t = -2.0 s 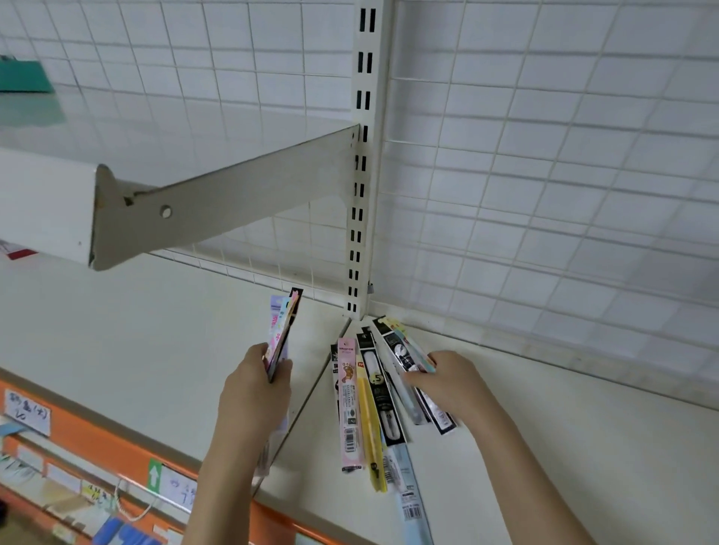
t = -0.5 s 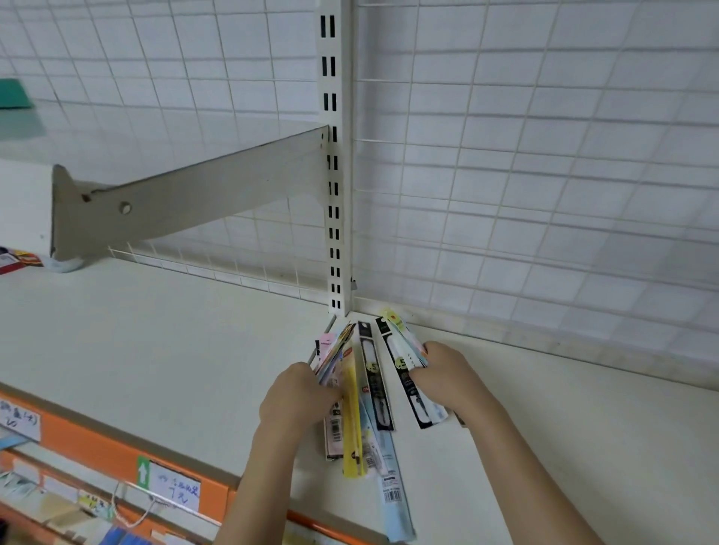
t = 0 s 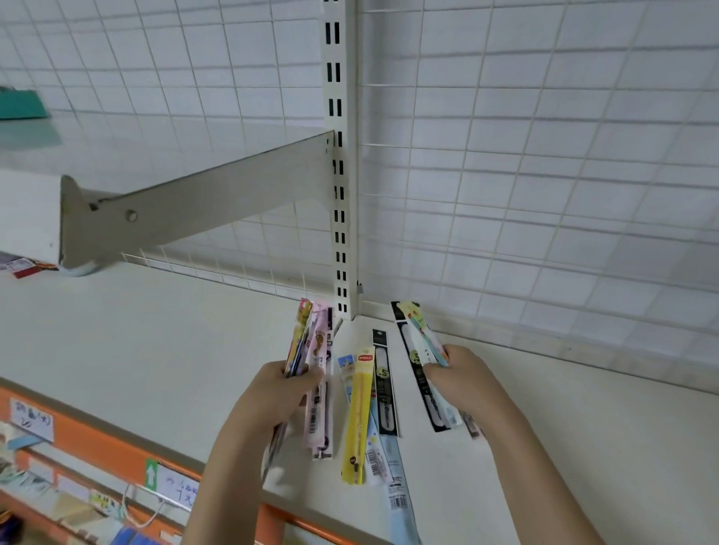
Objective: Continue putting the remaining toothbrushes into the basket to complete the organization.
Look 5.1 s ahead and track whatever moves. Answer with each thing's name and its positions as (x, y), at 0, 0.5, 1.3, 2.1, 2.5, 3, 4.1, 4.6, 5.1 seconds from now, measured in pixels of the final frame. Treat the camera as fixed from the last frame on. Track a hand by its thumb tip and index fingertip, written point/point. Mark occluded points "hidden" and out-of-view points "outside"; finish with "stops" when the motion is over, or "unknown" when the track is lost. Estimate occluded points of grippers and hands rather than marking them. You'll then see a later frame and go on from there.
bunch of multicolored packaged toothbrushes: (293, 371) (287, 370) (340, 381) (294, 373) (341, 379) (269, 366) (451, 421) (627, 448) outside
bunch of black, green and blue packaged toothbrushes: (431, 357) (433, 363) (443, 375) (447, 389) (465, 402) (402, 421) outside outside outside
yellow packaged toothbrush: (358, 416) (358, 416) (354, 429) (295, 405) (285, 401) (272, 394) hidden hidden hidden
left hand: (320, 372)/(304, 388) (300, 370)/(309, 373) (369, 397)/(335, 405) (318, 367)/(300, 390) (344, 396)/(329, 405) (286, 362)/(289, 374) (483, 432)/(475, 444) (665, 455)/(645, 455) outside
right hand: (431, 366)/(437, 374) (422, 360)/(434, 383) (436, 379)/(438, 381) (434, 388)/(433, 390) (444, 400)/(456, 407) (389, 425)/(402, 427) outside outside outside

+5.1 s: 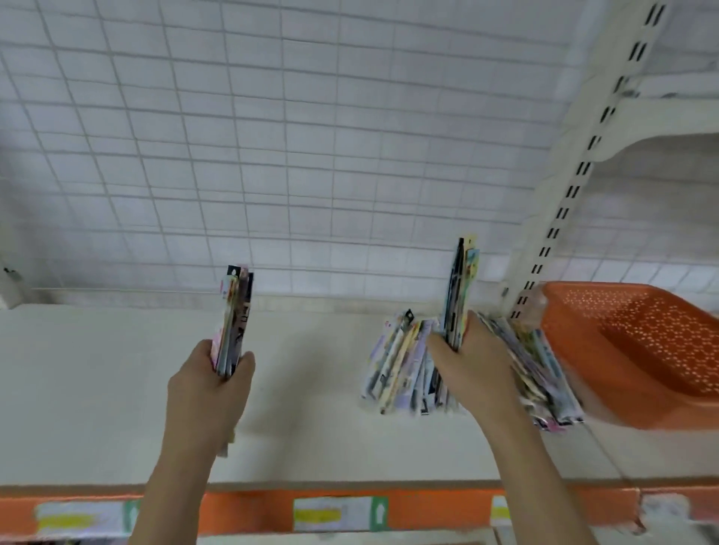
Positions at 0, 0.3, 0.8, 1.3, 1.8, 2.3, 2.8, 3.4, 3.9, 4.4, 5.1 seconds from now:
bunch of multicolored packaged toothbrushes: (230, 337) (399, 352) (407, 324) (483, 309) (551, 333) (624, 297) (668, 313) (601, 354) (627, 360) (619, 359) (619, 359)
bunch of black, green and blue packaged toothbrushes: (457, 312) (594, 330) (655, 292) (681, 304) (642, 349) (648, 358) stops
left hand: (245, 350)/(233, 371) (412, 366)/(408, 388) (422, 338)/(420, 361) (502, 320)/(496, 342) (581, 340)/(557, 357) (651, 304)/(635, 316) (691, 302)/(682, 303) (631, 354)/(593, 346) (645, 366)/(614, 362) (690, 319)/(648, 311) (479, 371)/(480, 383)
right hand: (428, 329)/(437, 338) (567, 346)/(566, 343) (621, 303)/(656, 320) (658, 311)/(674, 314) (647, 372)/(633, 353) (649, 369)/(643, 315) outside outside/(704, 367) outside/(706, 362) outside (596, 335)/(579, 329)

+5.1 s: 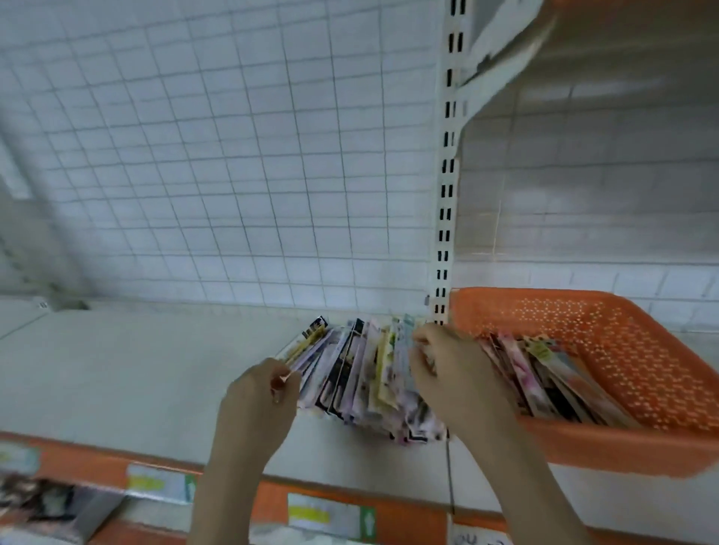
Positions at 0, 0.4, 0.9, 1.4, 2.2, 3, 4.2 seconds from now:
bunch of yellow and purple packaged toothbrushes: (297, 354) (297, 354) (275, 360) (265, 356) (259, 320) (369, 309) (520, 296)
bunch of purple and black packaged toothbrushes: (365, 376) (365, 376) (370, 374) (378, 377) (389, 352) (605, 321) (585, 380)
left hand: (292, 371)/(291, 383) (266, 347)/(253, 335) (302, 371)/(274, 362) (287, 368)/(259, 363) (263, 343)/(257, 340) (374, 348)/(360, 340) (524, 321)/(506, 299)
right hand: (411, 341)/(407, 334) (364, 349)/(385, 333) (364, 344)/(388, 346) (335, 358)/(391, 326) (372, 343)/(397, 314) (583, 303)/(609, 263) (692, 329)/(679, 332)

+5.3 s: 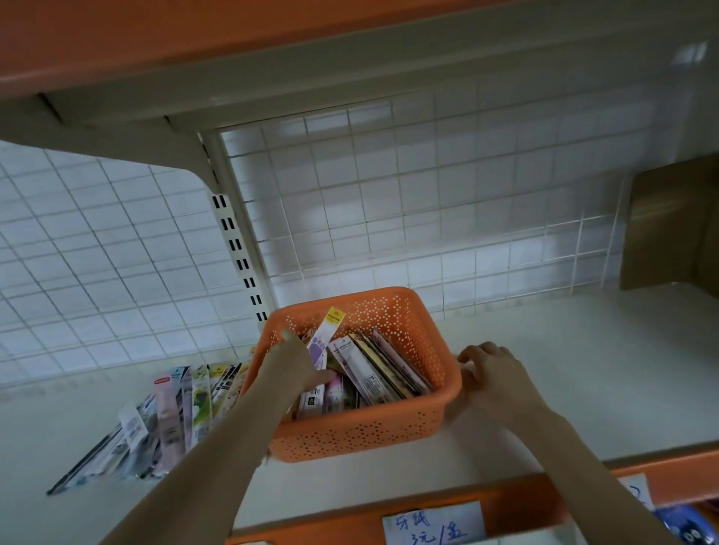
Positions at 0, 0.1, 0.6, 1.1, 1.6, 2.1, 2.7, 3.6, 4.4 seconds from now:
bunch of blue and white packaged toothbrushes: (107, 452) (107, 452) (107, 452) (107, 452) (107, 452) (138, 426) (120, 432) (94, 406) (127, 370)
bunch of yellow and white packaged toothbrushes: hidden hidden (194, 402) (194, 402) (217, 403) (202, 405) (195, 408) (206, 409) (280, 304)
left hand: (341, 375)/(279, 326) (337, 375)/(281, 321) (302, 331)/(289, 317) (92, 413)/(88, 409) (82, 402)/(73, 399) (152, 413)/(134, 391) (131, 435)/(94, 446) (85, 433)/(78, 424) (131, 392)/(126, 387)
right hand: (462, 368)/(457, 353) (464, 357)/(459, 342) (394, 304)/(391, 291) (200, 354)/(209, 341) (195, 393)/(243, 375) (160, 400)/(236, 371) (151, 404)/(225, 367) (205, 411)/(228, 358) (264, 302)/(290, 255)

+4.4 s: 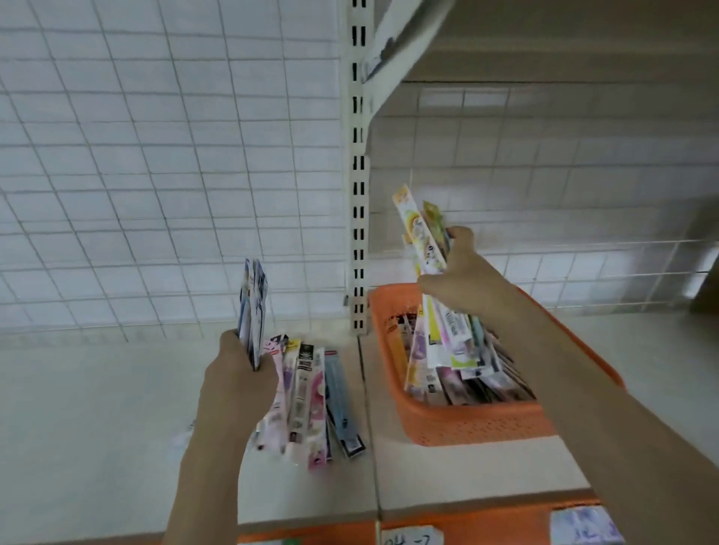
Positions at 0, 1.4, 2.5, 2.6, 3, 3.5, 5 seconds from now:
bunch of blue and white packaged toothbrushes: (252, 331) (432, 317) (443, 354) stops
bunch of yellow and white packaged toothbrushes: (442, 283) (491, 360) stops
bunch of blue and pink packaged toothbrushes: (273, 399) (273, 399) (273, 399) (273, 399) (273, 399) (273, 399) (241, 393)
bunch of pink and white packaged toothbrushes: (320, 402) (320, 402) (320, 402) (320, 402) (320, 402) (302, 396) (327, 394)
left hand: (260, 355)/(252, 350) (451, 324)/(421, 284) (364, 342)/(348, 327) (315, 353)/(302, 338) (151, 370)/(138, 358) (171, 386)/(155, 369) (257, 401)/(226, 364)
right hand: (419, 278)/(441, 232) (576, 375)/(568, 370) (493, 301)/(483, 280) (449, 301)/(439, 281) (273, 348)/(276, 327) (248, 399)/(311, 357) (304, 392)/(317, 348)

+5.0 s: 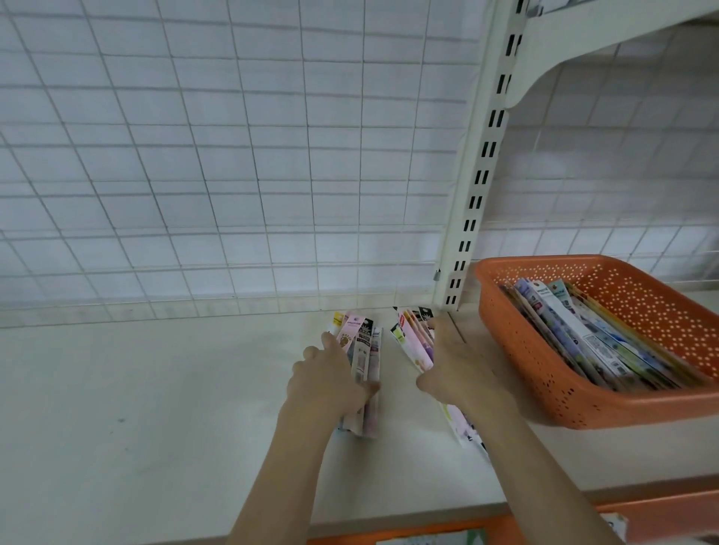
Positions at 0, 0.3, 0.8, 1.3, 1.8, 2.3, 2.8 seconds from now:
bunch of blue and pink packaged toothbrushes: (357, 373) (349, 370) (331, 349) (333, 303) (475, 265) (548, 272) (573, 305)
bunch of pink and white packaged toothbrushes: (436, 373) (444, 377) (433, 359) (524, 277) (628, 305) (608, 332) (608, 332)
left hand: (377, 382)/(328, 342) (357, 380)/(325, 335) (330, 371)/(313, 356) (356, 331)/(330, 309) (493, 282)/(475, 260) (569, 287)/(544, 267) (597, 310)/(548, 271)
right hand: (429, 372)/(433, 326) (436, 370)/(439, 322) (427, 353)/(424, 292) (505, 276)/(527, 200) (617, 303)/(614, 244) (687, 279)/(668, 268) (673, 357)/(662, 350)

